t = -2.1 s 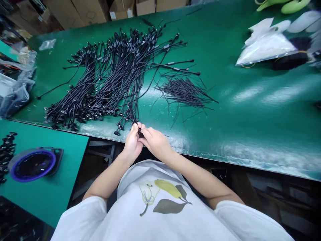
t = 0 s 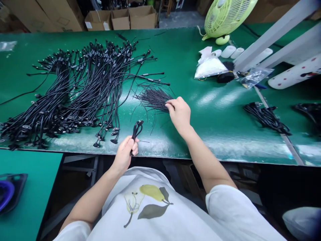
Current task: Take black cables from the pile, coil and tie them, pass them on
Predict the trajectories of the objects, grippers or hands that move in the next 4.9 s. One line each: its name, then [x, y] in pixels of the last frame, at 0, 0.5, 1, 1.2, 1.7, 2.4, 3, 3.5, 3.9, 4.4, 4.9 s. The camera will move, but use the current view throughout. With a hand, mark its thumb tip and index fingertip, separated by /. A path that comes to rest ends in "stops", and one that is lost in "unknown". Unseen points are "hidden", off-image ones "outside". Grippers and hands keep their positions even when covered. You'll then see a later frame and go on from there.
black cable: [135, 133] [135, 134] [130, 147] [130, 143] [132, 133] [133, 141] [239, 116] [250, 113] hidden hidden hidden
bunch of black twist ties: [155, 100] [155, 100] [155, 100] [155, 100] [155, 100] [155, 100] [155, 100] [161, 100] [162, 99] [161, 96] [161, 101]
left hand: [135, 138]/[138, 140] [131, 139]/[135, 134] [134, 150]/[132, 135] [134, 147]/[133, 131] [126, 140]/[132, 144] [136, 152]/[143, 154] [135, 160]/[138, 156] [153, 110]/[152, 102] [153, 95]/[149, 88] [156, 95]/[154, 88] [151, 93]/[151, 88]
right hand: [165, 106]/[163, 107] [134, 144]/[132, 144] [136, 152]/[138, 152] [136, 141]/[137, 144] [135, 134]/[136, 141] [139, 142]/[136, 144] [241, 118]/[240, 118] [174, 104]/[179, 97] [170, 84]/[166, 83] [162, 64]/[161, 64] [153, 88]/[149, 87]

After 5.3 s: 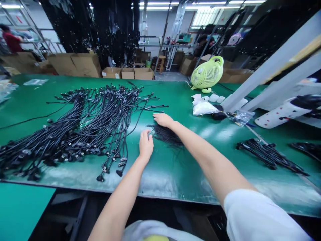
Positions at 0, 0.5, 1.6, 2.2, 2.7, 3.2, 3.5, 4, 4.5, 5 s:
black cable: hidden hidden [126, 113] [140, 126] [139, 190] [117, 177] [115, 173] [139, 210] [139, 195] [148, 215]
left hand: [151, 134]/[152, 130] [118, 173]/[112, 161] [123, 141]/[124, 131] [80, 173]/[84, 180] [135, 202]/[141, 199] [83, 196]/[95, 187] [75, 200]/[85, 186] [136, 222]/[142, 221] [132, 199]/[136, 208] [147, 222]/[149, 234]
right hand: [154, 119]/[152, 119] [152, 145]/[147, 143] [134, 90]/[134, 90] [188, 94]/[186, 94] [147, 196]/[154, 191] [170, 172]/[164, 165] [178, 170]/[170, 163] [152, 237]/[151, 240] [143, 188]/[144, 199] [153, 181]/[142, 193]

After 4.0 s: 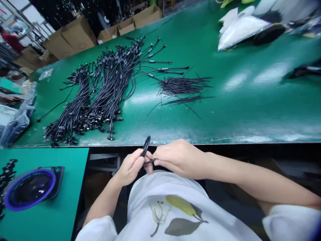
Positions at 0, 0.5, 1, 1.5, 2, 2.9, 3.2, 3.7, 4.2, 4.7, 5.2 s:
black cable: [146, 149] [148, 141] [157, 153] [159, 156] [169, 166] [153, 138] [159, 136] [152, 140] [145, 145] [148, 152] [153, 131]
left hand: [144, 156]/[151, 157] [142, 145]/[148, 151] [157, 158]/[161, 167] [160, 158]/[159, 165] [167, 165]/[165, 173] [152, 138]/[158, 136] [154, 141]/[161, 138] [155, 156]/[152, 163] [140, 141]/[152, 137] [131, 138]/[152, 150] [157, 145]/[155, 132]
right hand: [156, 162]/[158, 166] [149, 135]/[152, 143] [158, 127]/[150, 139] [166, 155]/[160, 152] [168, 171]/[175, 168] [191, 101]/[191, 103] [160, 146]/[158, 147] [154, 163]/[155, 161] [148, 147]/[151, 152] [154, 151]/[158, 157] [158, 142]/[156, 134]

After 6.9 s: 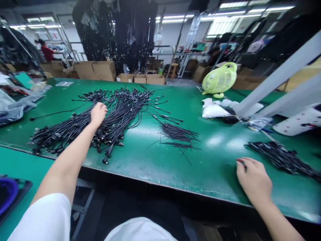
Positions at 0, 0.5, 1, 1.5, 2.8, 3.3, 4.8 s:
black cable: hidden [147, 112] [138, 97] [156, 96] [163, 125] [152, 158] [152, 173]
left hand: [105, 107]/[107, 108] [120, 122]/[121, 112] [108, 116]/[109, 112] [103, 108]/[106, 113] [123, 143]/[117, 147] [153, 169]/[154, 173] [151, 177]/[152, 182]
right hand: [236, 161]/[232, 162] [155, 117]/[154, 115] [162, 86]/[161, 86] [209, 95]/[217, 99] [224, 153]/[221, 152] [173, 158]/[176, 157] [159, 162]/[150, 164]

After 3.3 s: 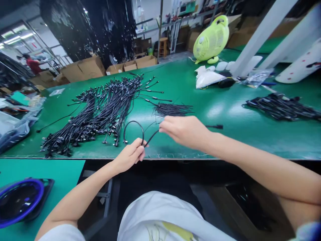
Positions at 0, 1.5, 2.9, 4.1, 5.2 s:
black cable: [143, 137] [147, 150] [150, 182] hidden [150, 146]
left hand: [145, 145]/[148, 149] [147, 153]/[151, 158] [158, 173]/[155, 184] [151, 159]/[155, 163] [147, 149]/[151, 147]
right hand: [160, 131]/[165, 131] [150, 139]/[144, 143] [158, 173]/[162, 175] [154, 163]/[150, 159] [151, 152]/[155, 155]

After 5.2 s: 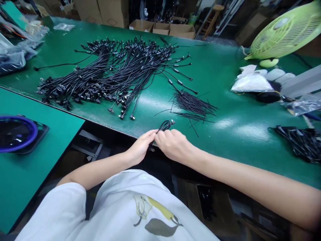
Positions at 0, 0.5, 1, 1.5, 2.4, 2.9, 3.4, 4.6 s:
black cable: [161, 131] [163, 151] [159, 151] [154, 155] [158, 154] [179, 144] [283, 137] hidden
black cable: hidden hidden hidden hidden hidden hidden [146, 97] [137, 106]
left hand: [158, 133]/[161, 133] [155, 149]/[166, 150] [159, 142]/[156, 164] [158, 147]/[160, 152] [156, 152]/[167, 144] [157, 148]/[171, 143] [136, 115]/[140, 110] [125, 138]/[132, 134]
right hand: [161, 137]/[163, 141] [169, 146]/[166, 151] [166, 151]/[163, 156] [166, 155]/[161, 154] [156, 161]/[163, 141] [193, 152]/[188, 148] [265, 137]/[250, 125] unknown

